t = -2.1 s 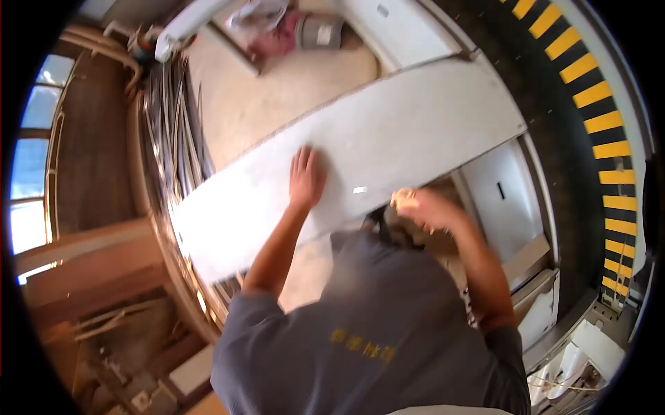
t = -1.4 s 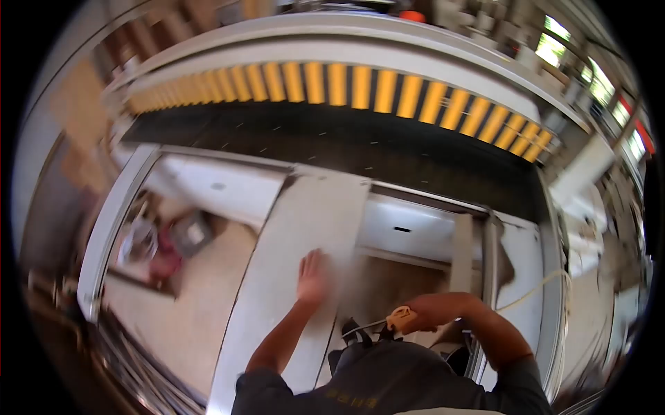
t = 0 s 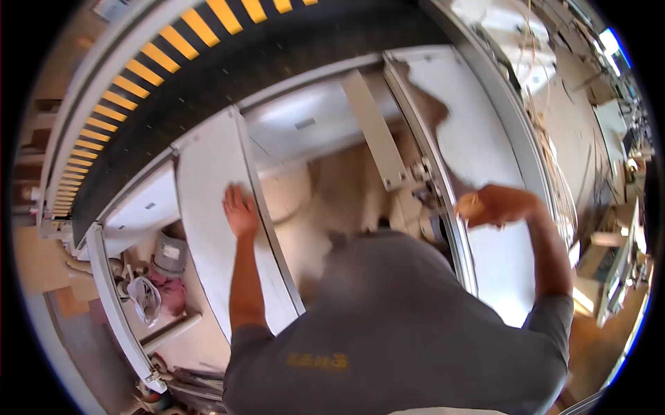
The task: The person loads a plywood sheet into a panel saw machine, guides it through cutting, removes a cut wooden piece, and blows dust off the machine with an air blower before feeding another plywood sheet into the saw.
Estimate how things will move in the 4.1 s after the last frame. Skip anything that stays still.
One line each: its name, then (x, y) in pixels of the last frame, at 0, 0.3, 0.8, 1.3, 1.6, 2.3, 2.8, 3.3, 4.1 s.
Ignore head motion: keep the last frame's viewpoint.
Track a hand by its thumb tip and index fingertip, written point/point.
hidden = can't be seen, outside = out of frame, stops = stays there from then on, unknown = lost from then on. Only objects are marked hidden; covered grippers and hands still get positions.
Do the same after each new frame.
orange air blow gun: (469, 205) (479, 208) (369, 229) (421, 209) (343, 228) (382, 206) (331, 212) (342, 214) hidden
right hand: (469, 228)/(464, 217) (488, 227)/(485, 218) (384, 239)/(383, 222) (440, 223)/(442, 215) (361, 235)/(365, 231) (388, 215)/(393, 212) (337, 220)/(342, 218) (350, 223)/(354, 225) (371, 213)/(373, 214)

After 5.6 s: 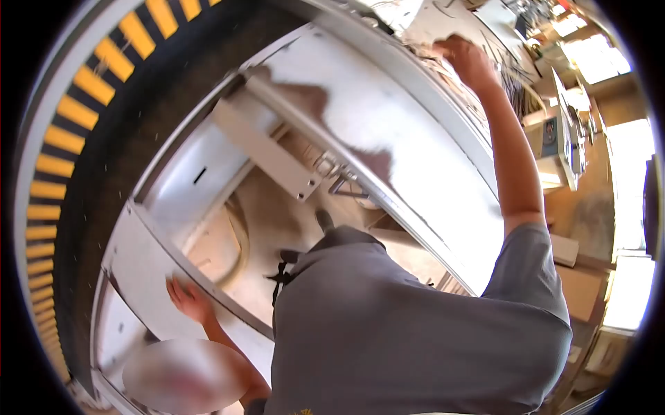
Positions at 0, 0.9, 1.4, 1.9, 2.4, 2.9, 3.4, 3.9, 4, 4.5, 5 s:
orange air blow gun: (441, 48) (407, 19) (398, 32) hidden hidden hidden hidden hidden hidden hidden hidden
left hand: (186, 285)/(173, 278) (231, 289)/(204, 290) (231, 290)/(204, 296) (290, 351)/(272, 351) (405, 401)/(395, 409) (415, 409)/(408, 409) outside outside outside outside outside
right hand: (445, 59)/(435, 49) (403, 28)/(404, 22) (427, 74)/(428, 58) (389, 322)/(379, 316) (411, 389)/(400, 394) outside (322, 403)/(316, 401) outside outside outside outside

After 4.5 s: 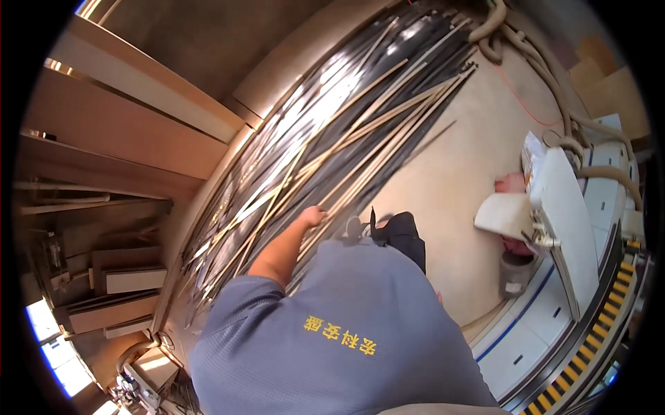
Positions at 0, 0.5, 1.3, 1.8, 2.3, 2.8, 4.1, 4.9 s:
left hand: (326, 214)/(323, 214) (296, 89)/(290, 91) unknown
right hand: (439, 281)/(435, 281) (443, 166)/(443, 172) (411, 21)/(415, 23) outside outside outside outside outside

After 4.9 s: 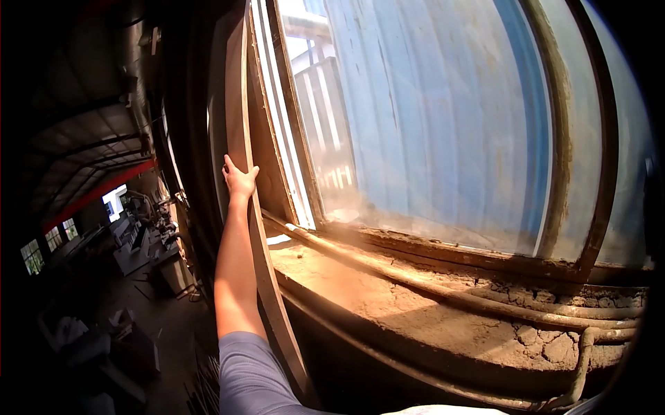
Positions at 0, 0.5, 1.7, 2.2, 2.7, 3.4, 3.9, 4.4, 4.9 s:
sliding glass window sash: (629, 166) (629, 166) (631, 141) (610, 186) hidden hidden hidden hidden hidden
left hand: (257, 167)/(223, 155) (471, 173)/(468, 175) unknown
right hand: (509, 380)/(513, 373) outside unknown

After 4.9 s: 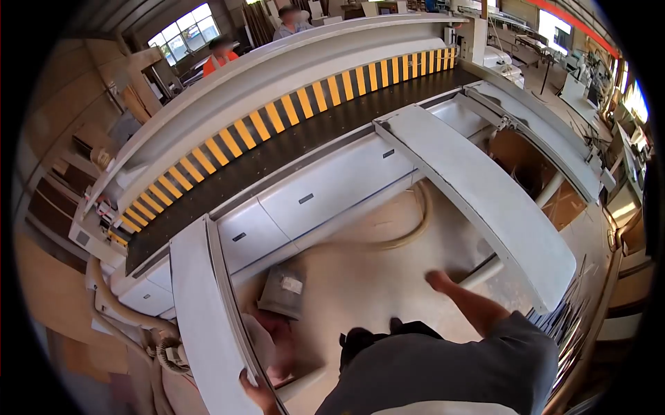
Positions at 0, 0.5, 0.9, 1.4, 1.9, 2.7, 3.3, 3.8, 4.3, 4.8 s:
black TRX plywood sheet: hidden hidden hidden (382, 52) (382, 52) (387, 86) (355, 75) (358, 80) (354, 77) (351, 75)
long thin plywood offcut strip: hidden hidden hidden (360, 106) (368, 91) hidden hidden hidden hidden hidden
left hand: (258, 377)/(245, 369) (372, 169)/(369, 161) (351, 152)/(346, 148) (345, 121)/(339, 108) (334, 108)/(337, 103) (316, 210)/(314, 203) (285, 184)/(285, 193) (288, 183)/(286, 191) (281, 180)/(280, 194) (284, 175)/(286, 186)
right hand: (426, 285)/(427, 285) (350, 142)/(335, 139) (419, 117)/(425, 102) (425, 124)/(432, 117) (422, 123)/(430, 116) (379, 129)/(377, 142) (369, 127)/(370, 135) (368, 121)/(368, 128) stops

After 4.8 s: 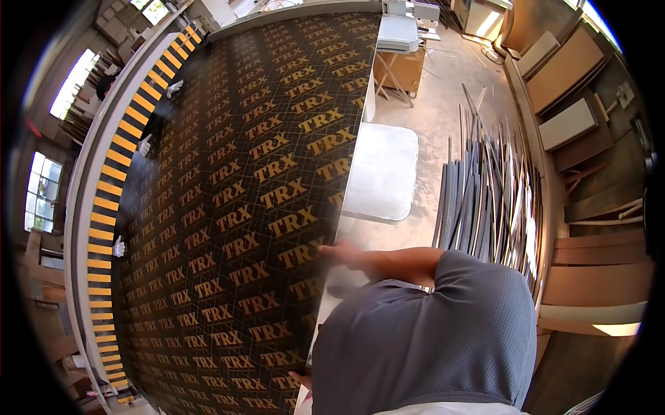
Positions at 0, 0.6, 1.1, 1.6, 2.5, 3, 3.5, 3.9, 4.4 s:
black TRX plywood sheet: (229, 192) (192, 263) (187, 325) (208, 376) outside outside outside outside (204, 384)
left hand: (286, 373)/(292, 368) (291, 373)/(292, 363) (288, 376)/(298, 371) (290, 373)/(305, 373) (290, 375)/(305, 370) (290, 376)/(305, 372) (290, 376)/(305, 371) (290, 377)/(305, 372) (294, 373)/(311, 371)
right hand: (319, 247)/(322, 253) (319, 231)/(317, 243) (319, 235)/(330, 241) (320, 231)/(330, 236) (287, 295)/(284, 287) (277, 309)/(276, 304) (277, 303)/(278, 300) (281, 288)/(283, 286) (325, 226)/(330, 230)

